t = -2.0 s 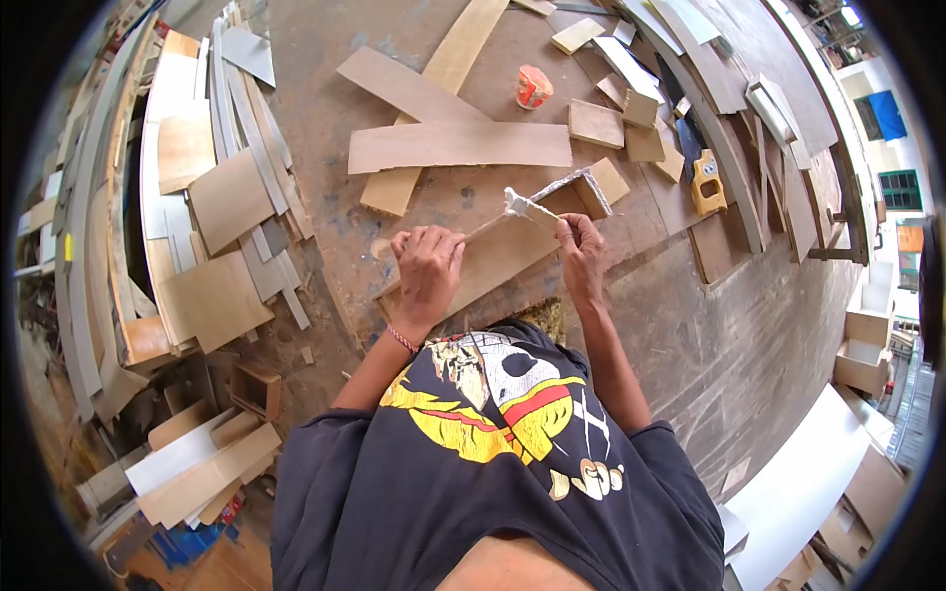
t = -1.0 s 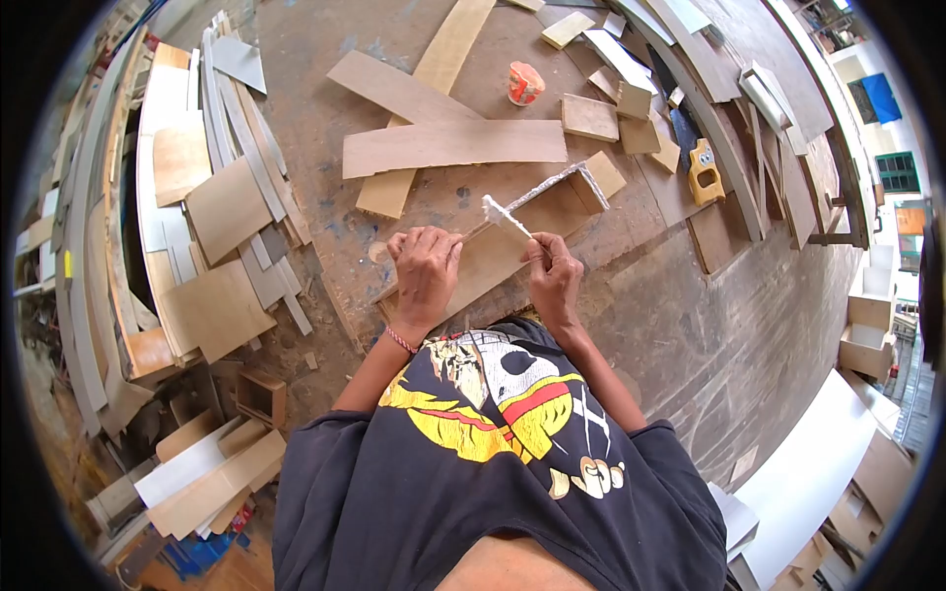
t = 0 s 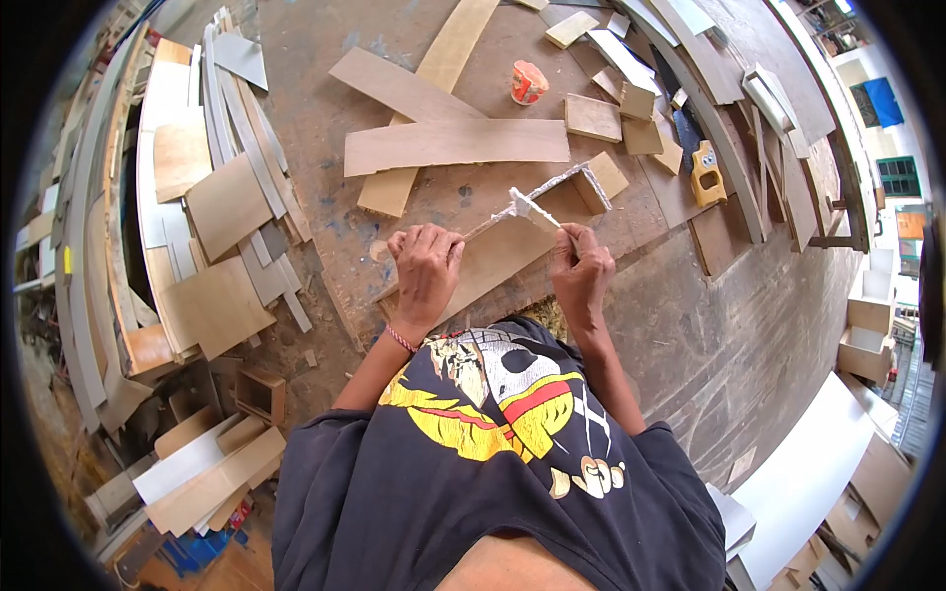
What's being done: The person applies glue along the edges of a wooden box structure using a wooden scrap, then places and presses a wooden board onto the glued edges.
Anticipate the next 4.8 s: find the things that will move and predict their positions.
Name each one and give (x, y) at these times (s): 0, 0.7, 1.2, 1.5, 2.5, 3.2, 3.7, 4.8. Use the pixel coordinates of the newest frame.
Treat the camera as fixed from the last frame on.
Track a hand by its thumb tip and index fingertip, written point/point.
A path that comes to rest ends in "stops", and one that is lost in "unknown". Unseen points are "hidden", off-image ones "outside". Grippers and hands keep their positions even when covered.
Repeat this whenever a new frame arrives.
glue-coated wooden scrap stick: (538, 213) (540, 240) (541, 223) (535, 224) (539, 232) (513, 238) (564, 199) (553, 179)
right hand: (562, 231)/(566, 231) (567, 247)/(565, 250) (565, 236)/(560, 240) (562, 235)/(557, 240) (561, 243)/(560, 245) (535, 266)/(534, 251) (587, 224)/(590, 215) (580, 185)/(581, 184)

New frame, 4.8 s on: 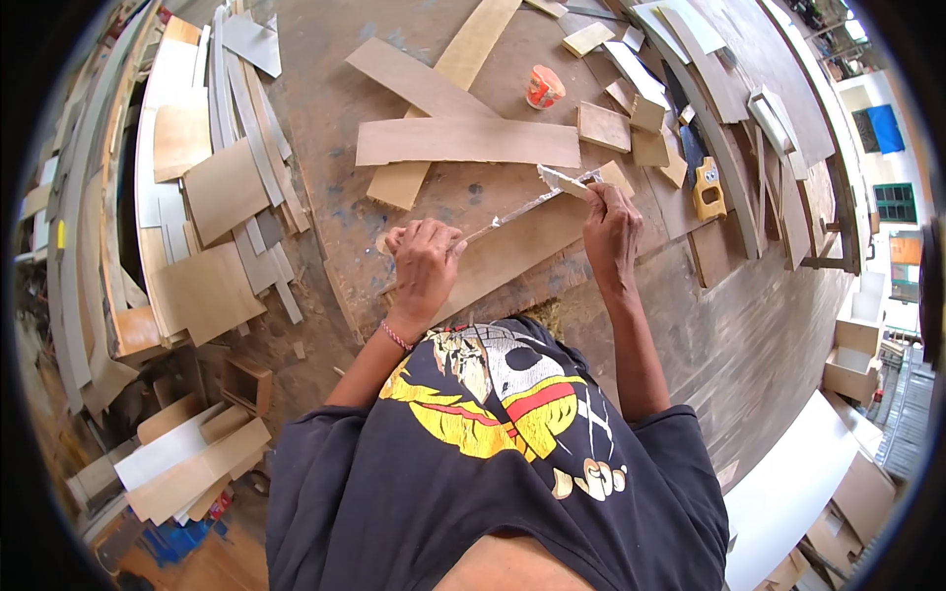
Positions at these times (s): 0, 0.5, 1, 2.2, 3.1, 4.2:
glue-coated wooden scrap stick: (568, 183) (514, 216) (519, 224) (538, 195) (533, 195) (512, 207)
right hand: (593, 191)/(594, 190) (545, 232)/(542, 233) (546, 231)/(542, 233) (561, 185)/(559, 193) (561, 192)/(560, 189) (538, 208)/(541, 209)

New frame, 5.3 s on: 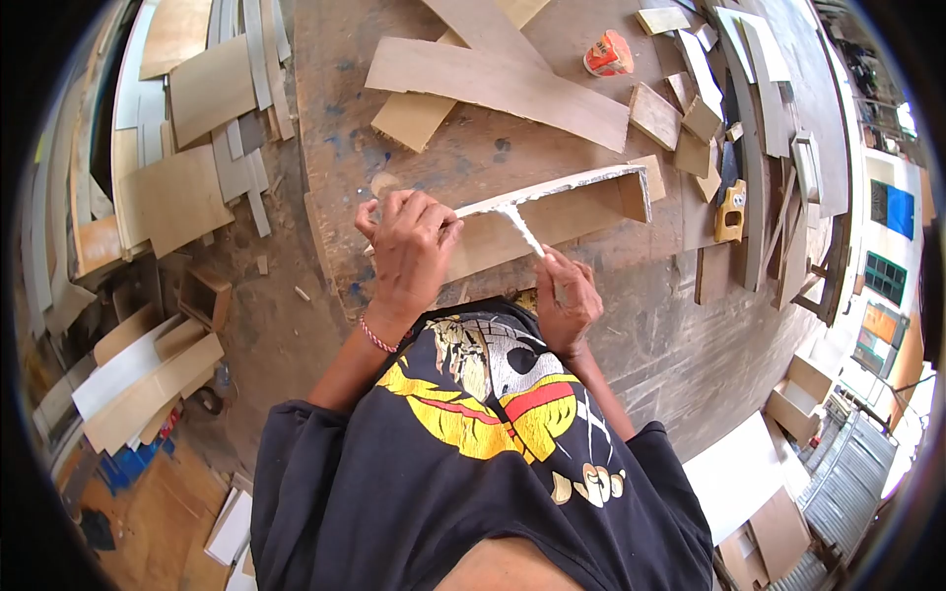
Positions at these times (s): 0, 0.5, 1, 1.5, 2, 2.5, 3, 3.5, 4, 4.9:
glue-coated wooden scrap stick: (523, 230) (545, 209) (489, 223) (517, 224) (533, 174) (516, 185) (513, 186) (539, 183) (506, 187) (473, 224)
left hand: (456, 226)/(451, 223) (457, 225)/(452, 223) (442, 230)/(438, 218) (438, 233)/(432, 227) (437, 233)/(431, 229) (437, 232)/(431, 232) (439, 233)/(430, 228) (434, 231)/(429, 228) (433, 233)/(426, 221) (391, 240)/(386, 238)
right hand: (542, 264)/(547, 257) (549, 241)/(553, 238) (505, 256)/(511, 254) (529, 257)/(535, 253) (571, 175)/(575, 172) (550, 175)/(550, 172) (548, 187)/(551, 184) (570, 162)/(573, 166) (541, 190)/(541, 189) (503, 249)/(502, 235)

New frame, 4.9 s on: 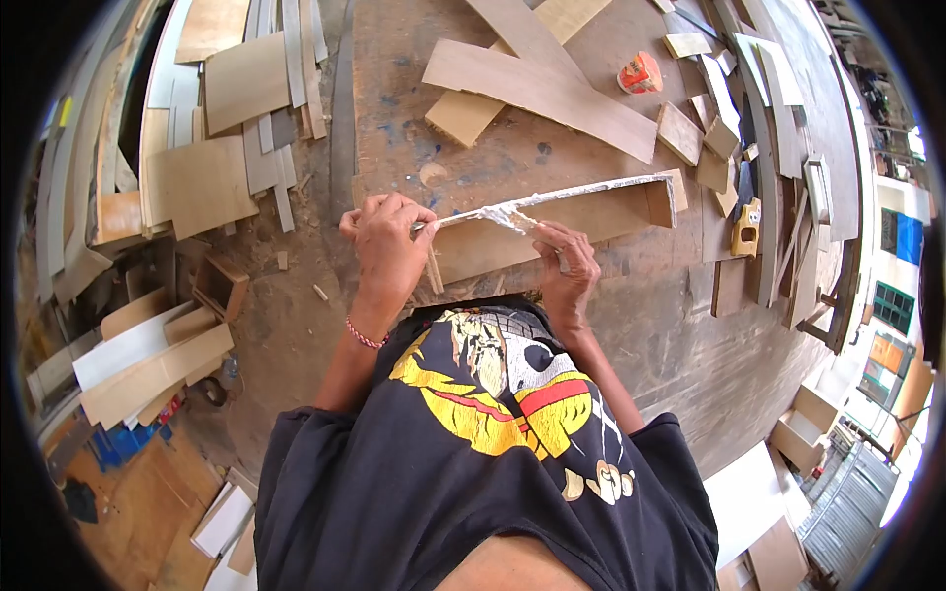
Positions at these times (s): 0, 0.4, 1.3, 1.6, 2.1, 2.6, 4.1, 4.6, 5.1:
glue-coated wooden scrap stick: (511, 219) (561, 205) (459, 227) (445, 232) (456, 228) (462, 212) (454, 222) (493, 223) (477, 231)
left hand: (433, 226)/(428, 223) (435, 224)/(432, 222) (408, 229)/(412, 215) (397, 225)/(410, 209) (393, 228)/(411, 210) (389, 221)/(407, 206) (373, 212)/(383, 182) (390, 218)/(407, 198) (389, 227)/(408, 202)
right hand: (538, 245)/(539, 230) (587, 234)/(588, 219) (498, 253)/(487, 234) (484, 255)/(470, 240) (494, 255)/(486, 237) (494, 238)/(490, 221) (487, 250)/(483, 237) (528, 245)/(525, 234) (510, 252)/(507, 244)

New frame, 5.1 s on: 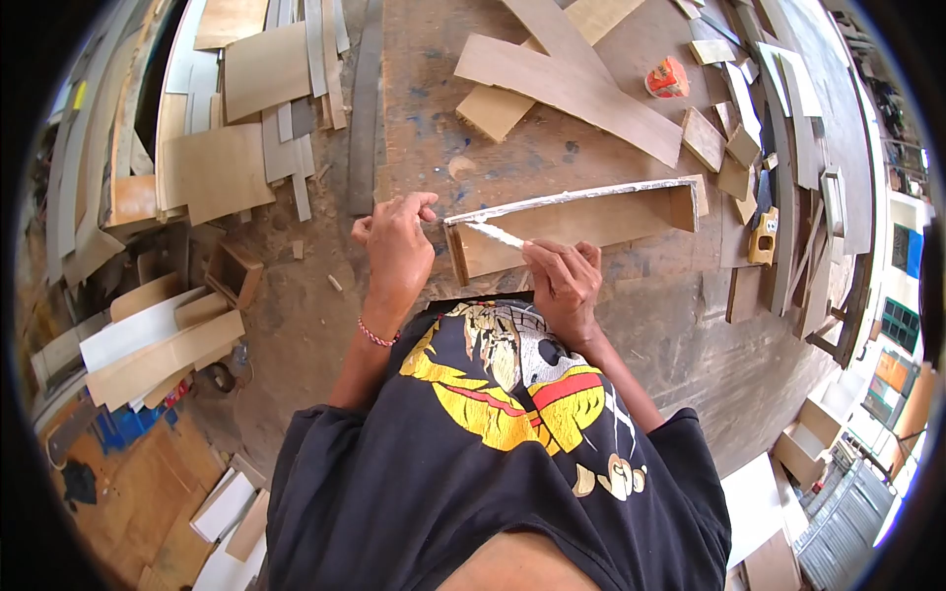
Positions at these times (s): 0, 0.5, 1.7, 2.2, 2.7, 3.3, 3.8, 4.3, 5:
glue-coated wooden scrap stick: (498, 233) (508, 228) (508, 221) (579, 209) (593, 185) (579, 179) (560, 184) (571, 174) (548, 183)
left hand: (409, 225)/(430, 201) (413, 224)/(435, 202) (424, 217)/(445, 190) (432, 212)/(456, 188) (492, 217)/(502, 182) (509, 224)/(509, 163) (506, 213)/(504, 156) stops
right hand: (530, 257)/(528, 248) (538, 255)/(536, 242) (532, 241)/(535, 226) (600, 232)/(605, 222) (623, 212)/(624, 203) (611, 182)/(606, 175) (592, 189)/(584, 181) (602, 167)/(602, 168) (582, 173)/(583, 171)

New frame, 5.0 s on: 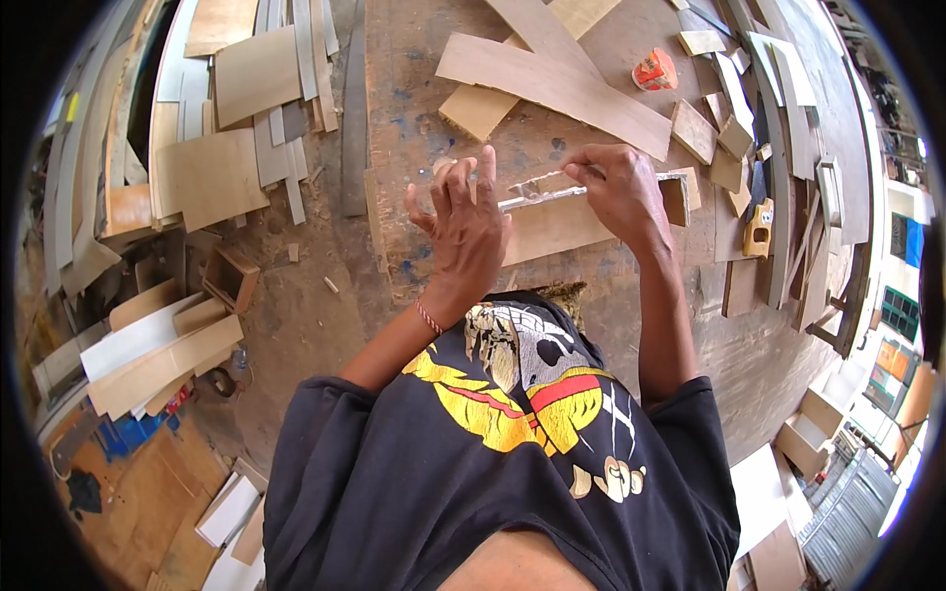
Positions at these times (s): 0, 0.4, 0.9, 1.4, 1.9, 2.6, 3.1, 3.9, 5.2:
glue-coated wooden scrap stick: (538, 182) (556, 181) (535, 185) (574, 185) (562, 208) (564, 209) (521, 223) (638, 193) (686, 186)
left hand: (496, 214)/(489, 152) (502, 217)/(490, 149) (503, 211)/(488, 146) (499, 224)/(478, 154) (499, 228)/(478, 158) (500, 229)/(487, 159) (485, 234)/(467, 163) (588, 218)/(613, 157) (618, 231)/(643, 178)
right hand: (571, 171)/(573, 169) (584, 165)/(584, 167) (565, 174)/(568, 173) (601, 196)/(599, 191) (576, 227)/(572, 220) (579, 230)/(575, 221) (545, 239)/(538, 231) (647, 214)/(644, 208) (701, 202)/(696, 199)

